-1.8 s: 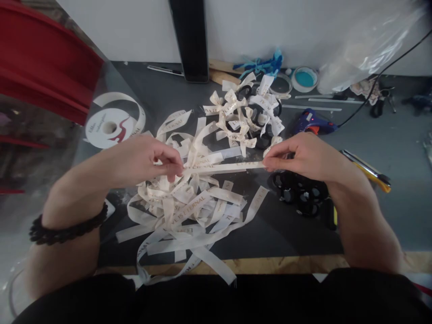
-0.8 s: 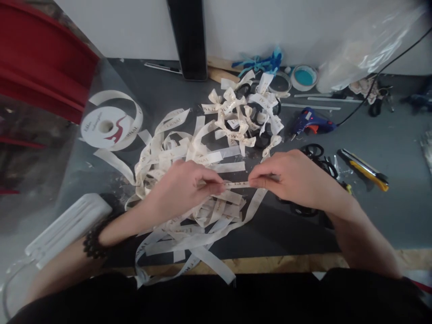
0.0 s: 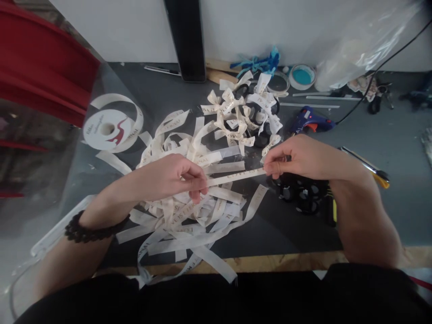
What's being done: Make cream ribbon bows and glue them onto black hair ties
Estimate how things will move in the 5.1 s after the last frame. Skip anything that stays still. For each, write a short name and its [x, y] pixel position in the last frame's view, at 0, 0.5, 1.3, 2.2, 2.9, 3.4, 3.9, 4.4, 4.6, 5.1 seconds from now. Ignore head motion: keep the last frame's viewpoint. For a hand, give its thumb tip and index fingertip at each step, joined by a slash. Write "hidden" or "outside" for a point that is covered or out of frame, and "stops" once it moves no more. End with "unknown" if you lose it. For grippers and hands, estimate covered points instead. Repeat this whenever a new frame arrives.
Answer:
cream printed ribbon strip: [228, 178] [227, 176] [230, 191] [225, 199] [227, 191] [237, 174] [237, 204] [224, 206] [229, 198] [228, 188]
left hand: [211, 186]/[204, 197] [208, 182]/[199, 195] [213, 192]/[201, 205] [205, 206]/[215, 207] [193, 198]/[191, 199] [198, 190]/[187, 197] [185, 219]/[170, 214] [207, 198]/[196, 200] [223, 192]/[216, 193] [226, 193]/[221, 184]
right hand: [265, 170]/[268, 177] [270, 169]/[278, 175] [252, 170]/[239, 170] [245, 188]/[246, 196] [263, 195]/[263, 195] [288, 176]/[282, 179] [302, 204]/[293, 199] [246, 197]/[242, 199] [243, 189]/[238, 190] [234, 185]/[234, 184]

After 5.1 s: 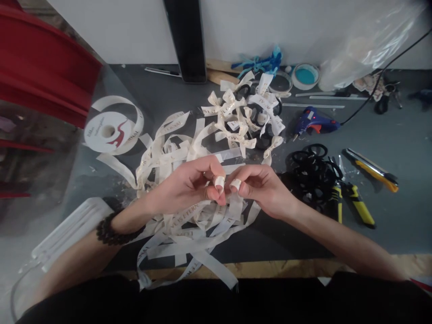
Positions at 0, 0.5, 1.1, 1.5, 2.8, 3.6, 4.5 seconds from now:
cream printed ribbon strip: [228, 193] [227, 187] [229, 199] [228, 199] [234, 184] [232, 186] [236, 189]
left hand: [226, 198]/[221, 189] [219, 199]/[220, 195] [225, 200]/[220, 195] [226, 192]/[222, 188] [232, 188]/[235, 191] [231, 194]/[228, 189] [216, 188]/[209, 186]
right hand: [235, 190]/[235, 189] [245, 182]/[245, 185] [247, 185]/[244, 184] [236, 180]/[238, 177] [232, 182]/[241, 176] [231, 178]/[230, 177] [263, 178]/[259, 180]

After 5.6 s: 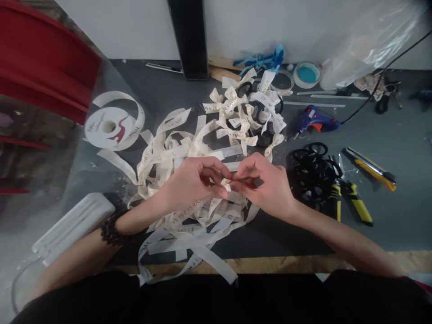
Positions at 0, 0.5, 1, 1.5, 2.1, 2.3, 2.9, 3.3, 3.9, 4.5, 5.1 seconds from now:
cream printed ribbon strip: [227, 184] [226, 181] [227, 177] [233, 178] [232, 179] [234, 180] [230, 183] [231, 180] [225, 178] [227, 174] [229, 166]
left hand: [231, 196]/[229, 180] [232, 195]/[220, 184] [234, 189]/[219, 181] [234, 187]/[224, 182] [229, 178]/[233, 190] [229, 183]/[235, 191] [234, 183]/[215, 182] [232, 177]/[216, 179] [228, 177]/[216, 179] [227, 168]/[215, 176] [227, 165]/[222, 165]
right hand: [227, 184]/[240, 177] [227, 184]/[228, 180] [230, 175]/[231, 176] [233, 167]/[237, 174] [231, 176]/[233, 178] [231, 175]/[233, 176] [231, 173]/[231, 173] [241, 167]/[236, 163] [233, 181]/[235, 188] [238, 171]/[238, 172] [241, 165]/[239, 166]

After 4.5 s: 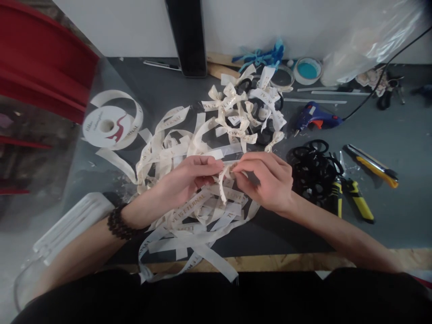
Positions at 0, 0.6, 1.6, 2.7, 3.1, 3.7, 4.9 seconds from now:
left hand: [227, 166]/[214, 175] [226, 163]/[221, 163] [233, 173]/[229, 172] [227, 165]/[229, 161] [227, 170]/[228, 169] [232, 175]/[229, 158] [235, 183]/[232, 189]
right hand: [238, 169]/[237, 171] [240, 163]/[239, 164] [236, 171]/[236, 173] [229, 173]/[231, 164] [229, 174]/[232, 170] [231, 169]/[232, 167] [231, 167]/[234, 167]

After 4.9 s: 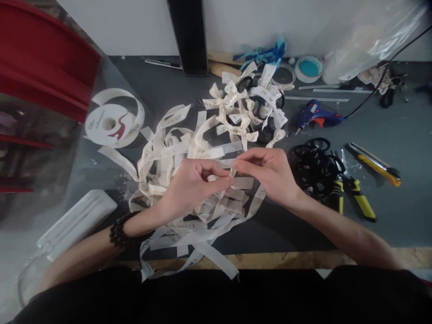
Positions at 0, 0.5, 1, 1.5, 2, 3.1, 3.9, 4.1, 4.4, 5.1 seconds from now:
cream printed ribbon strip: [232, 171] [229, 160] [228, 166] [225, 164] [230, 164] [236, 181] [230, 162] [231, 161] [229, 164] [226, 163]
left hand: [236, 181]/[233, 186] [227, 158]/[224, 166] [230, 164]/[230, 171] [224, 157]/[223, 170] [234, 172]/[233, 168] [239, 186]/[235, 186] [230, 167]/[229, 169] [233, 171]/[230, 167] [229, 165]/[228, 162] [226, 161]/[226, 165]
right hand: [232, 164]/[235, 165] [242, 152]/[240, 150] [229, 168]/[230, 166] [228, 170]/[229, 162] [232, 166]/[235, 161] [233, 168]/[263, 162] [233, 164]/[239, 150] [234, 164]/[240, 149] [232, 169]/[237, 154] [232, 174]/[226, 171]

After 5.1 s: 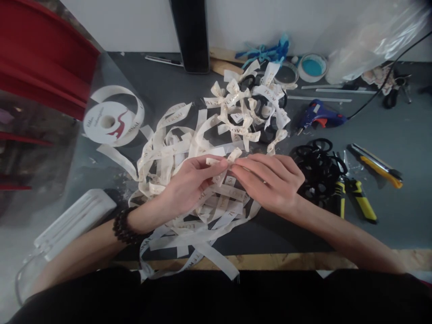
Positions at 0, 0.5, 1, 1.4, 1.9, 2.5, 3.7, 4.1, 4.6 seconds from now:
cream printed ribbon strip: [227, 163] [228, 166] [229, 165] [228, 162] [226, 160] [227, 166] [224, 181] [226, 185] [234, 173]
left hand: [228, 161]/[228, 165] [232, 168]/[231, 169] [232, 169]/[230, 162] [228, 162]/[229, 165] [226, 161]/[227, 163] [228, 160]/[230, 162] [231, 171]/[225, 174] [231, 172]/[227, 167] [233, 175]/[224, 162]
right hand: [234, 174]/[228, 171] [236, 169]/[233, 171] [231, 169]/[232, 173] [233, 163]/[235, 177] [242, 168]/[237, 176] [232, 166]/[237, 152] [227, 181]/[227, 181] [229, 188]/[231, 192] [233, 169]/[234, 165]

